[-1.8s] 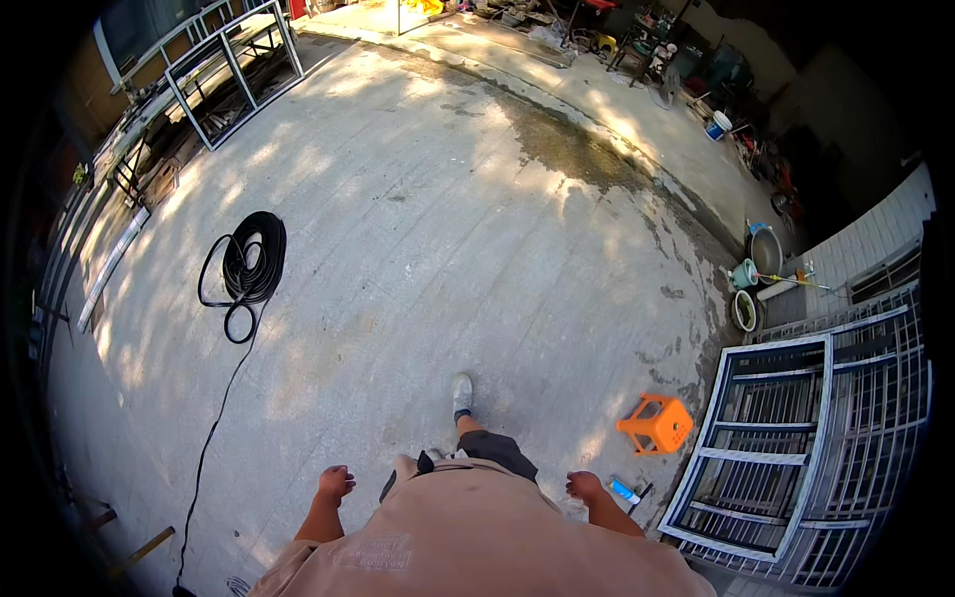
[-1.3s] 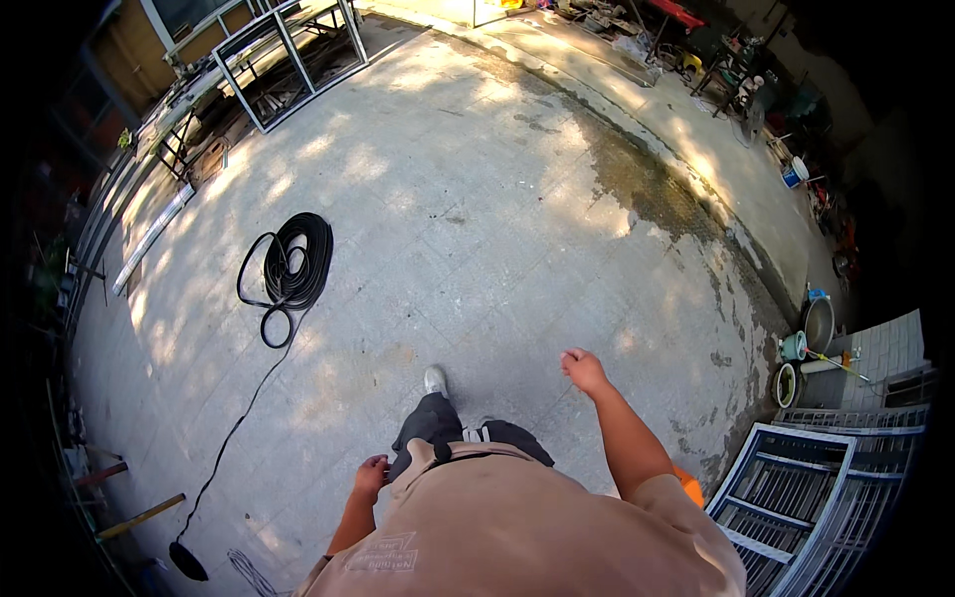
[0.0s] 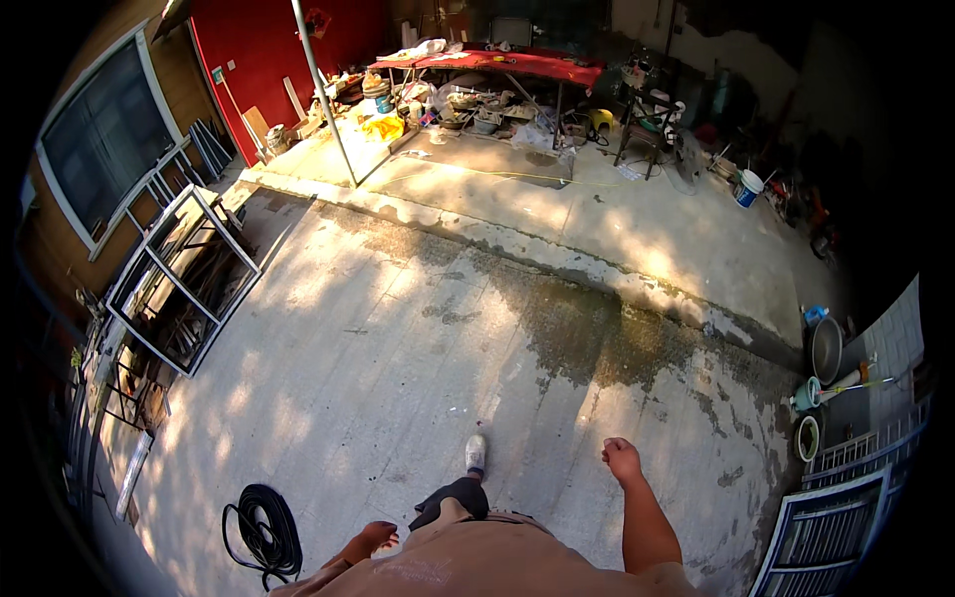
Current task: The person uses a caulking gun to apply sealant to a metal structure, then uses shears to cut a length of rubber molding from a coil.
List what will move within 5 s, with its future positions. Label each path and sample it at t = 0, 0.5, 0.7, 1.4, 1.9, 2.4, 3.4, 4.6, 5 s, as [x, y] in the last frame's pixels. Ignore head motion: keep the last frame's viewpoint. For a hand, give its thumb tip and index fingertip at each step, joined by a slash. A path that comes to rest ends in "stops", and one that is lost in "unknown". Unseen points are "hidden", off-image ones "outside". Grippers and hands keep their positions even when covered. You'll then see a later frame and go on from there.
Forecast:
left hand: [392, 526]/[396, 531] [453, 342]/[454, 347] [501, 285]/[500, 290] [566, 277]/[563, 279] [644, 162]/[643, 166] [653, 164]/[650, 169] [643, 126]/[641, 130] [631, 102]/[630, 102] [627, 105]/[624, 106]
right hand: [604, 445]/[602, 449] [607, 532]/[609, 535] [597, 492]/[597, 498] [719, 247]/[715, 250] [699, 300]/[697, 302] [721, 240]/[722, 240] [718, 192]/[718, 193] [690, 149]/[689, 153] [691, 145]/[690, 150]

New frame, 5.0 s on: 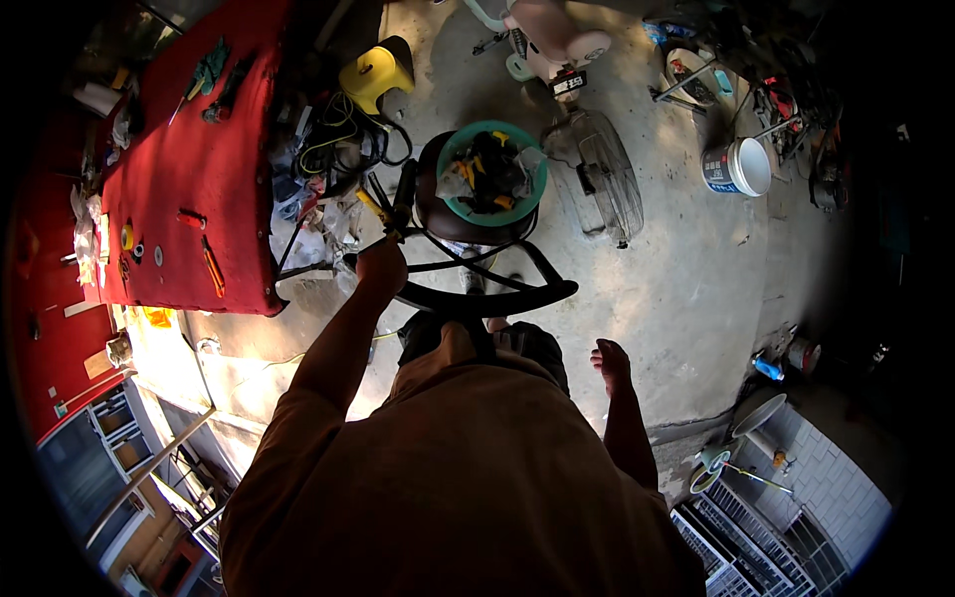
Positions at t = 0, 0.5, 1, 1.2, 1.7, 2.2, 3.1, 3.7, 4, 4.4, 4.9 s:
black and yellow caulking gun: [401, 203] [399, 207] [381, 215] [370, 216] [329, 211] [237, 139] [174, 185] [215, 184] [217, 178] [206, 185] [206, 185]
left hand: [395, 260]/[390, 251] [384, 262]/[380, 255] [354, 250]/[346, 246] [340, 249]/[336, 247] [296, 238]/[290, 244] [210, 253]/[217, 230] [208, 238]/[200, 232] [261, 242]/[247, 236] [262, 239]/[248, 234] [260, 231]/[250, 211] [443, 290]/[445, 278]
right hand: [599, 343]/[595, 345] [591, 376]/[586, 380] [586, 356]/[582, 358] [592, 363]/[589, 366] [575, 365]/[573, 367] [519, 326]/[516, 328] [539, 335]/[539, 340] [528, 329]/[531, 329] [517, 341]/[519, 340] [497, 364]/[495, 367] [460, 449]/[456, 446]

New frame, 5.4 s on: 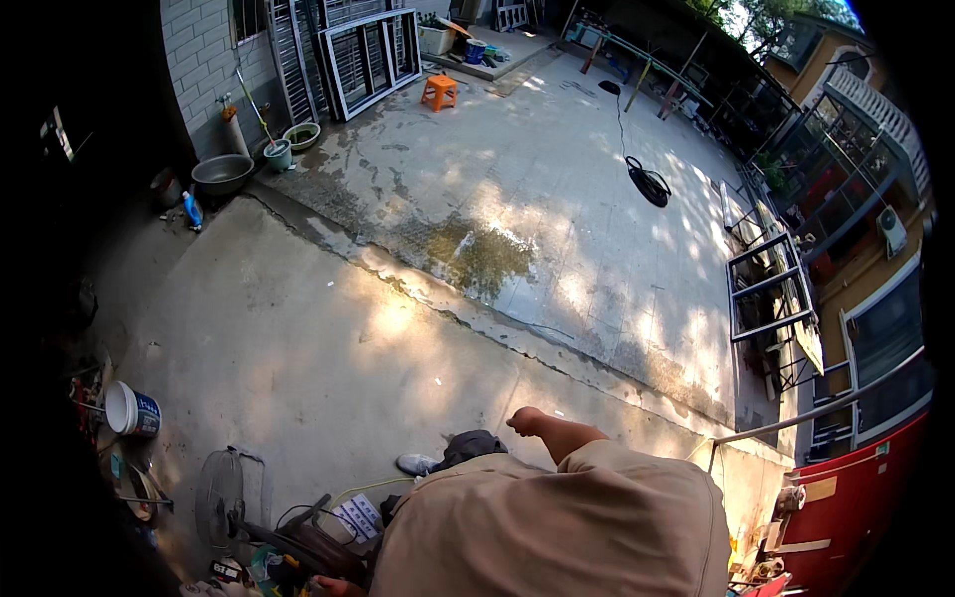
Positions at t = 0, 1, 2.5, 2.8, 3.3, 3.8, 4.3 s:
left hand: [314, 559]/[313, 563] [297, 503]/[298, 507] [320, 570]/[338, 578] [332, 576]/[347, 584] stops
right hand: [507, 425]/[518, 433] [487, 430]/[494, 432] [509, 423]/[510, 429] [500, 406]/[504, 407] [399, 402]/[405, 404] [438, 381]/[443, 383] [432, 399]/[438, 399]

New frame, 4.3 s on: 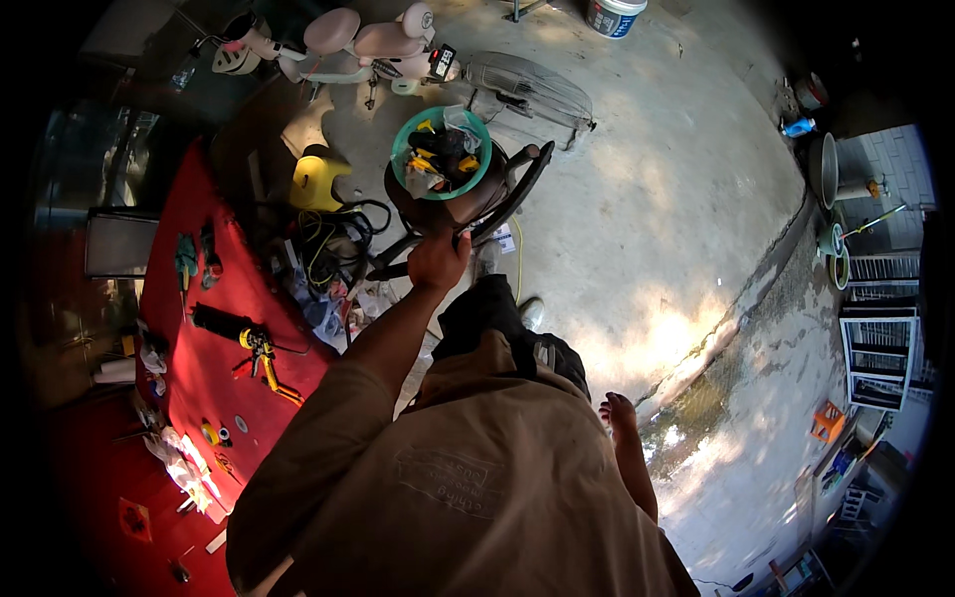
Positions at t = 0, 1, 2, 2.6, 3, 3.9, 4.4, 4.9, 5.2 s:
black and yellow caulking gun: [240, 330] [240, 330] [240, 330] [240, 330] [241, 346] [338, 236] [386, 228] [408, 238] [409, 234]
black chair with brown seat: [466, 201] [464, 222] [481, 221] [502, 232] [508, 230] [501, 231] [477, 216] stops
teal basin of tools: [440, 152] [440, 152] [456, 162] [472, 164] [477, 161] [470, 166] [448, 157] [457, 163] [458, 160]
left hand: [467, 236]/[448, 241] [426, 263]/[423, 273] [441, 257]/[440, 266] [282, 293]/[276, 293] [251, 336]/[245, 361] [353, 265]/[352, 265] [400, 257]/[404, 253] [424, 258]/[426, 259] [424, 256]/[424, 256]
right hand: [610, 393]/[606, 396] [513, 140]/[521, 134] [538, 198]/[552, 197] [543, 194]/[553, 192] [546, 190]/[556, 186] [537, 199]/[548, 196] [534, 195]/[547, 193] [545, 199]/[553, 196] [545, 196]/[553, 193]

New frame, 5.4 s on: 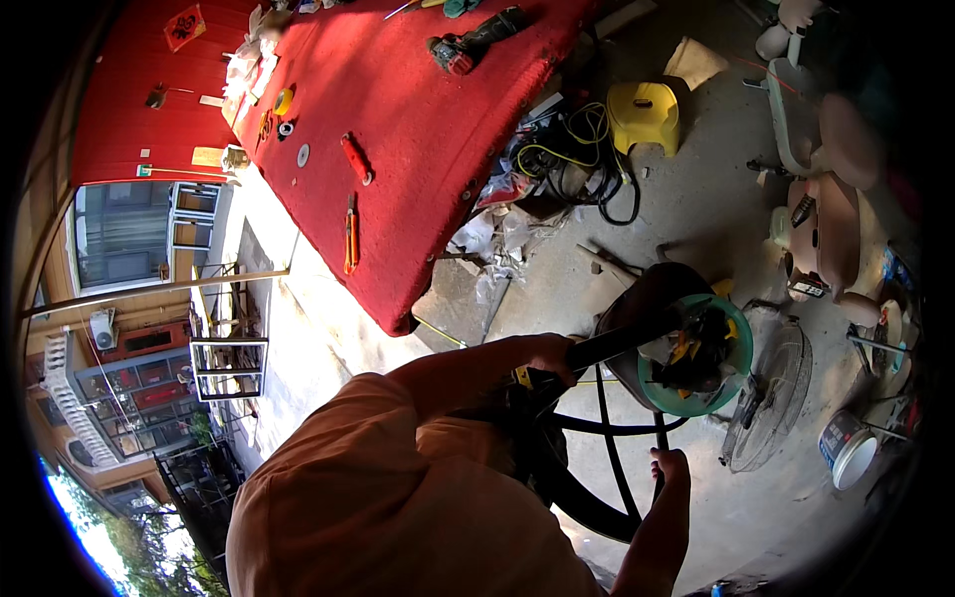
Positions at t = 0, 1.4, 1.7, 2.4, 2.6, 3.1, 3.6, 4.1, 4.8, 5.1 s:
black and yellow caulking gun: [591, 352] [601, 353] [622, 380] [608, 549] [571, 588] outside [405, 568] [377, 558] [356, 574] [346, 578]
black chair with brown seat: [627, 391] [619, 394] [614, 431] [566, 535] [531, 554] [450, 556] [407, 527] [392, 526] [372, 557] [360, 559]
teal basin of tools: [694, 355] [693, 366] [688, 421] [607, 565] [554, 586] [436, 574] [381, 529] [366, 519] [355, 549] [343, 552]
left hand: [570, 387]/[574, 367] [563, 374]/[568, 380] [568, 405]/[579, 403] [555, 539]/[570, 532] [534, 576]/[545, 567] outside/[468, 591] [416, 569]/[418, 563] [388, 563]/[388, 557] [362, 580]/[364, 574] [353, 584]/[355, 579]
right hand: [652, 451]/[655, 461] [629, 449]/[629, 459] [601, 475]/[599, 487] [528, 531]/[519, 539] [498, 534]/[489, 538] [426, 511]/[415, 509] [400, 480]/[391, 479] [397, 485]/[392, 483] [379, 530]/[375, 531] [365, 532]/[361, 532]

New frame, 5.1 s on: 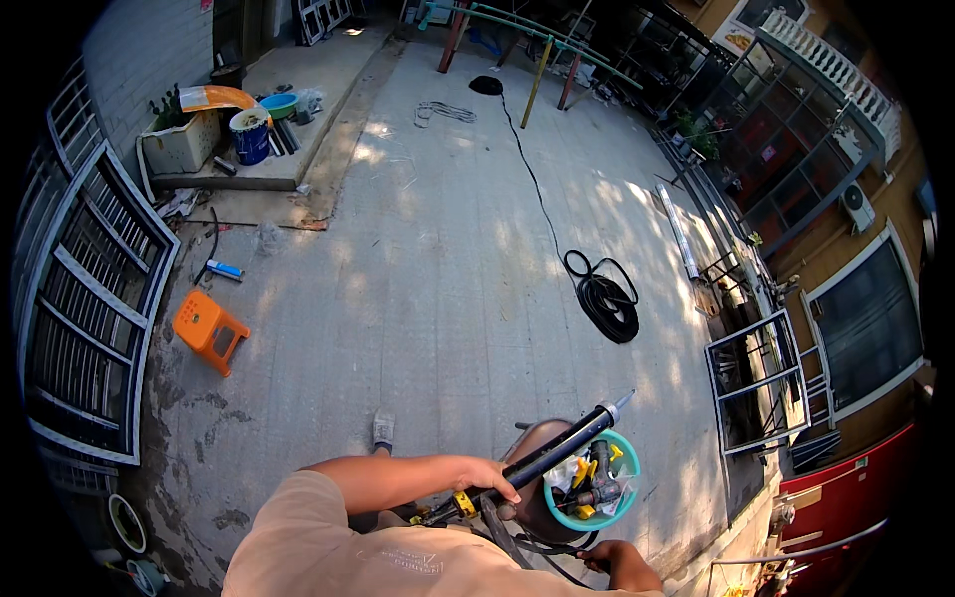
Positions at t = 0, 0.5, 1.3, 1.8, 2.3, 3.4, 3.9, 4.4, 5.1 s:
black and yellow caulking gun: [543, 458] [524, 255] [556, 137] [573, 120] [588, 104] [570, 81] [554, 74] [540, 68] [533, 69]
black chair with brown seat: [549, 522] [535, 346] [565, 195] [578, 164] [592, 135] [578, 97] [562, 86] [549, 81] [553, 71]
teal basin of tools: [591, 479] [569, 305] [587, 181] [594, 157] [605, 132] [579, 92] [559, 80] [545, 72] [548, 64]
left hand: [519, 502]/[520, 490] [509, 279]/[510, 284] [546, 140]/[545, 147] [565, 121]/[564, 127] [580, 103]/[580, 108] [573, 82]/[571, 84] [560, 75]/[557, 79] [546, 71]/[543, 74] [538, 72]/[539, 74]
right hand: [578, 554]/[587, 561] [567, 410]/[582, 415] [584, 255]/[595, 254] [594, 211]/[600, 209] [606, 171]/[613, 169] [595, 115]/[600, 114] [576, 98]/[580, 97] [562, 89]/[565, 89] [572, 71]/[572, 69]

